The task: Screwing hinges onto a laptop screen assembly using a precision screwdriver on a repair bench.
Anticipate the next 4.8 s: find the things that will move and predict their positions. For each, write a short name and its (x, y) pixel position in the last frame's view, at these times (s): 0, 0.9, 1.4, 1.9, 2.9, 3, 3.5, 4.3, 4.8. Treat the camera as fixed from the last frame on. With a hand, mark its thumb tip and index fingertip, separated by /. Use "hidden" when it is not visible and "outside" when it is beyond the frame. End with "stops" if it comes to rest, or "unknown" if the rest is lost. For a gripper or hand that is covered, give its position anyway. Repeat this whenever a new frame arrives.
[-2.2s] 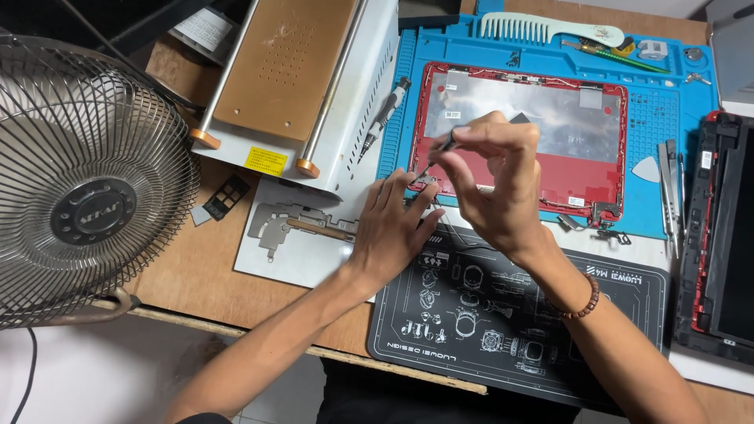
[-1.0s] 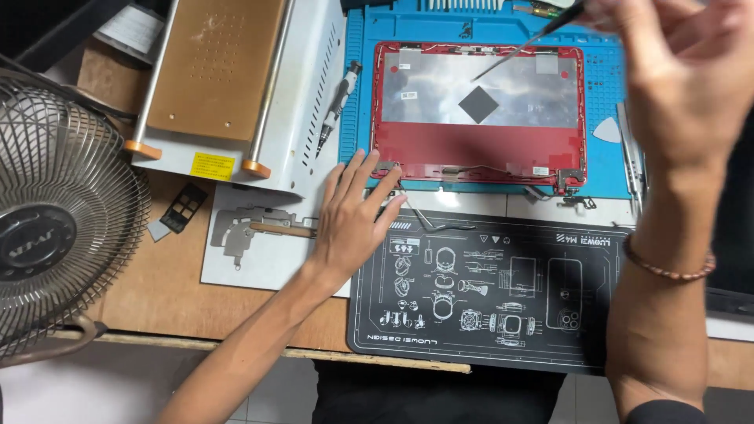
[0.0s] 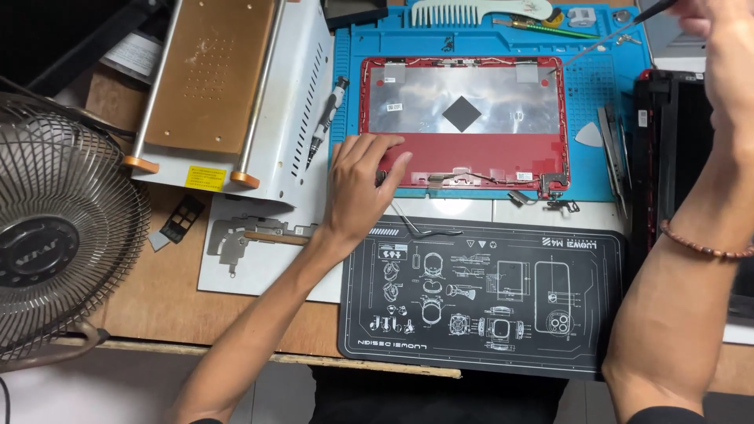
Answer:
black precision screwdriver with blue cap: (636, 20) (458, 79) (456, 79) (448, 84) (381, 148) (381, 146) (385, 139) (386, 141) (377, 134)
left hand: (408, 156)/(402, 144) (391, 160)/(389, 153) (384, 158)/(383, 156) (383, 155)/(386, 157) (326, 146)/(366, 126) (328, 146)/(367, 127) (329, 150)/(372, 131) (332, 153)/(377, 137) (332, 156)/(376, 143)
right hand: outside (481, 44)/(488, 29) (482, 48)/(489, 31) (476, 48)/(493, 34) (375, 154)/(397, 117) (369, 165)/(394, 124) (370, 150)/(402, 111) (371, 157)/(400, 121) (380, 146)/(391, 107)

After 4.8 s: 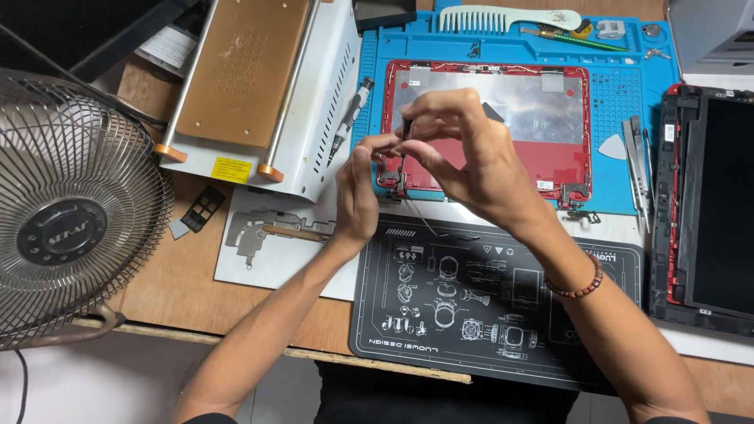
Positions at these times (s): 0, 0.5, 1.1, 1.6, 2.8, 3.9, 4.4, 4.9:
black precision screwdriver with blue cap: (405, 134) (687, 42) (663, 45) (659, 35) (489, 81) (474, 90) (477, 82) (476, 83)
left hand: (357, 154)/(400, 144) (364, 152)/(403, 141) (362, 149)/(403, 140) (387, 149)/(404, 143) (411, 162)/(412, 159) (412, 163)/(412, 155) (402, 153)/(410, 147) (400, 153)/(407, 147)
right hand: (406, 146)/(422, 108) (748, 24)/(714, 14) (712, 9)/(696, 25) outside (507, 51)/(527, 37) (486, 65)/(509, 48) (496, 56)/(517, 42) (490, 55)/(518, 46)

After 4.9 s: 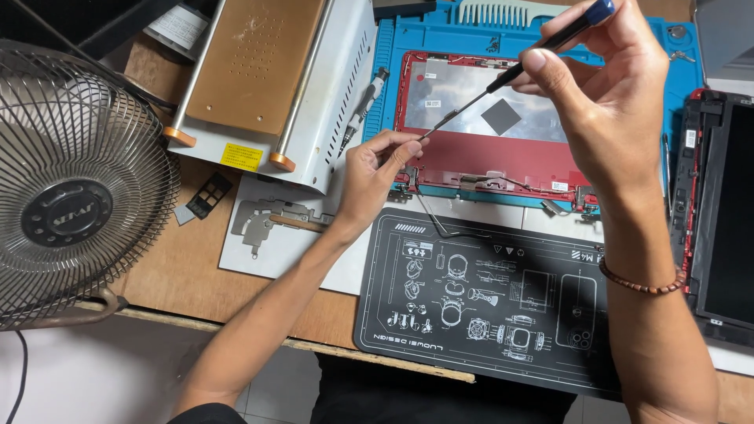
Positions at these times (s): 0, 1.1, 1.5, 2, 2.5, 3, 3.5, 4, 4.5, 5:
black precision screwdriver with blue cap: (507, 77) (416, 123) (402, 104) (406, 102) (407, 101) (409, 106) (430, 95) (455, 80) (458, 76) (448, 83)
left hand: (418, 146)/(424, 141) (354, 118)/(397, 111) (354, 118)/(397, 115) (356, 122)/(401, 119) (360, 125)/(401, 123) (360, 124)/(404, 131) (382, 128)/(410, 124) (422, 152)/(422, 136) (419, 147)/(416, 146) (418, 147)/(417, 152)
right hand: (524, 47)/(554, 38) (429, 122)/(445, 98) (388, 118)/(417, 77) (388, 104)/(422, 70) (389, 110)/(427, 77) (385, 119)/(430, 84) (421, 92)/(451, 52) (452, 62)/(509, 19) (466, 54)/(535, 6) (451, 72)/(497, 32)

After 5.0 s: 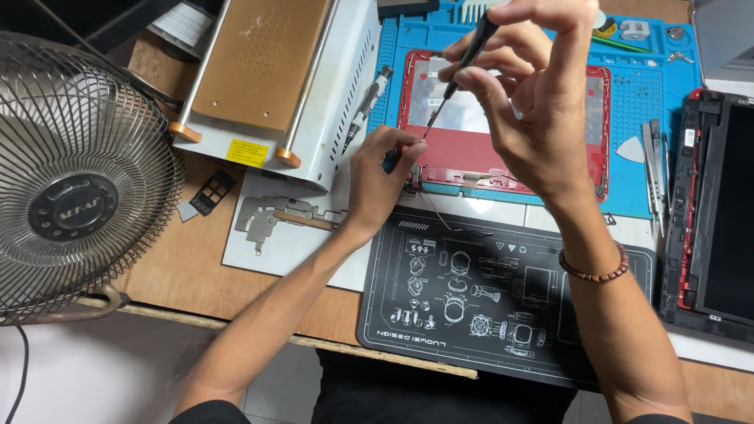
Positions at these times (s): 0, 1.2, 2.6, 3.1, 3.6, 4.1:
black precision screwdriver with blue cap: (457, 79) (463, 80) (725, 157) (698, 159) (686, 178) (681, 180)
left hand: (422, 145)/(422, 149) (438, 162)/(422, 133) (431, 163)/(434, 164) (428, 164)/(435, 163) (426, 164)/(438, 161) (431, 172)/(444, 168)
right hand: (460, 68)/(507, 29) (469, 66)/(517, 22) outside (719, 145)/outside (691, 150)/outside (704, 150)/outside

